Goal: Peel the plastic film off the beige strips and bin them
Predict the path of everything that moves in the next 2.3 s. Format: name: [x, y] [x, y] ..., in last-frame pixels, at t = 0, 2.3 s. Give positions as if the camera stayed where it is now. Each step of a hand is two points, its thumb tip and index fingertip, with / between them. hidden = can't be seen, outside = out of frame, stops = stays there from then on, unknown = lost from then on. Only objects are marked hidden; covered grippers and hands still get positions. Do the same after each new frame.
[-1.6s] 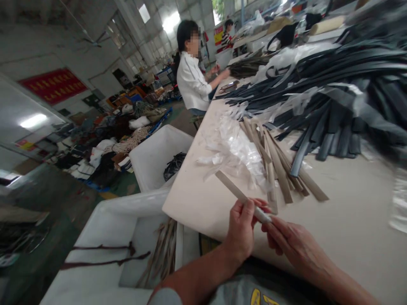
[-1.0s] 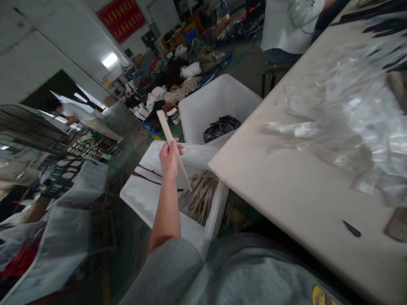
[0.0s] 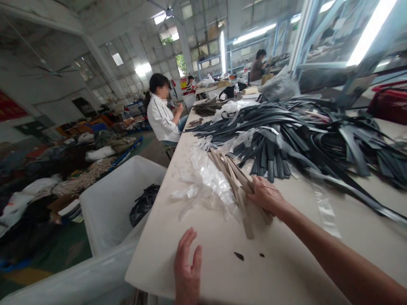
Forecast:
bunch of beige strips: [245, 185] [374, 246]
left hand: [193, 250]/[193, 236] [259, 218]/[259, 215]
right hand: [249, 194]/[250, 180] [343, 243]/[324, 249]

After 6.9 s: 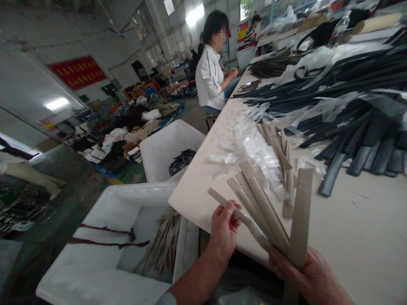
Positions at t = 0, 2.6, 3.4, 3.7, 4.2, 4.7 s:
bunch of beige strips: [286, 241] outside [362, 287] [364, 291] [366, 299] [374, 297]
beige strip: hidden [363, 245] [321, 258] [324, 263] [329, 272] [340, 270]
clear plastic sleeve: hidden [259, 192] [274, 189] [276, 191] [280, 193] [283, 193]
left hand: [235, 206]/[236, 207] [260, 196]/[258, 197] [272, 191]/[273, 192] [281, 195]/[271, 196] [285, 192]/[287, 194] [281, 196]/[281, 196]
right hand: [269, 248]/[275, 269] [388, 264]/[343, 265] [347, 287]/outside unknown

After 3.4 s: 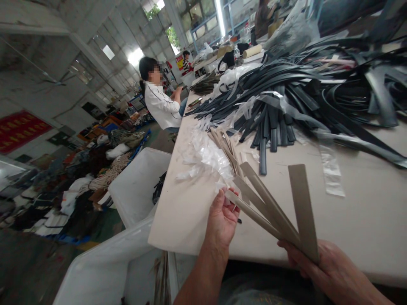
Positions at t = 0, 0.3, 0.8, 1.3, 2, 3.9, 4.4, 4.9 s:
bunch of beige strips: [296, 237] [298, 240] [303, 245] [304, 240] [302, 241] [286, 212] [301, 209] [316, 207]
beige strip: [270, 229] [272, 232] [275, 238] [280, 232] [279, 231] [203, 217] hidden hidden
clear plastic sleeve: [224, 186] [226, 188] [229, 188] [231, 187] [227, 190] [197, 213] hidden hidden
left hand: [223, 190]/[224, 190] [228, 190]/[225, 193] [232, 186]/[233, 187] [230, 190]/[230, 190] [236, 202]/[238, 201] [186, 208]/[192, 205] [128, 246]/[127, 247] [222, 176]/[221, 181]

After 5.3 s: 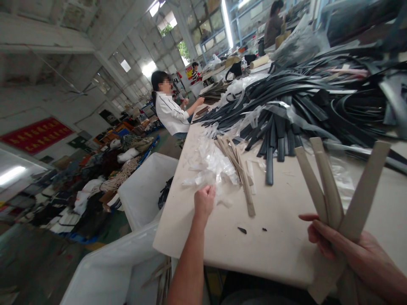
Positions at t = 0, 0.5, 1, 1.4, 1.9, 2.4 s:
bunch of beige strips: [339, 220] [282, 207] [259, 195] [266, 198] [325, 244] [299, 246]
beige strip: hidden hidden hidden [252, 191] [296, 245] [282, 236]
clear plastic sleeve: [215, 186] [232, 216] [240, 210] [240, 203] [225, 191] [224, 189]
left hand: [215, 186]/[216, 195] [222, 203]/[225, 209] [249, 217]/[255, 223] [251, 217]/[254, 224] [222, 191]/[223, 195] [226, 194]/[228, 196]
right hand: [314, 218]/[301, 221] [262, 213]/[259, 218] [247, 206]/[256, 217] [258, 206]/[261, 215] [321, 270]/[314, 283] [313, 268]/[304, 258]

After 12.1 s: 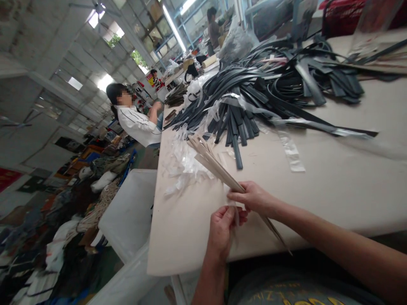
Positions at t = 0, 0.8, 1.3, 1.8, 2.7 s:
bunch of beige strips: [237, 186] [231, 191] [280, 216] [270, 215] [254, 213]
clear plastic sleeve: [234, 212] [235, 186] [212, 182] [210, 183] [224, 201]
left hand: [233, 205]/[241, 210] [254, 219]/[257, 225] [209, 189]/[212, 192] [219, 192]/[220, 194] [228, 204]/[232, 201]
right hand: [227, 196]/[231, 199] [232, 195]/[241, 199] [281, 225]/[293, 243] unknown

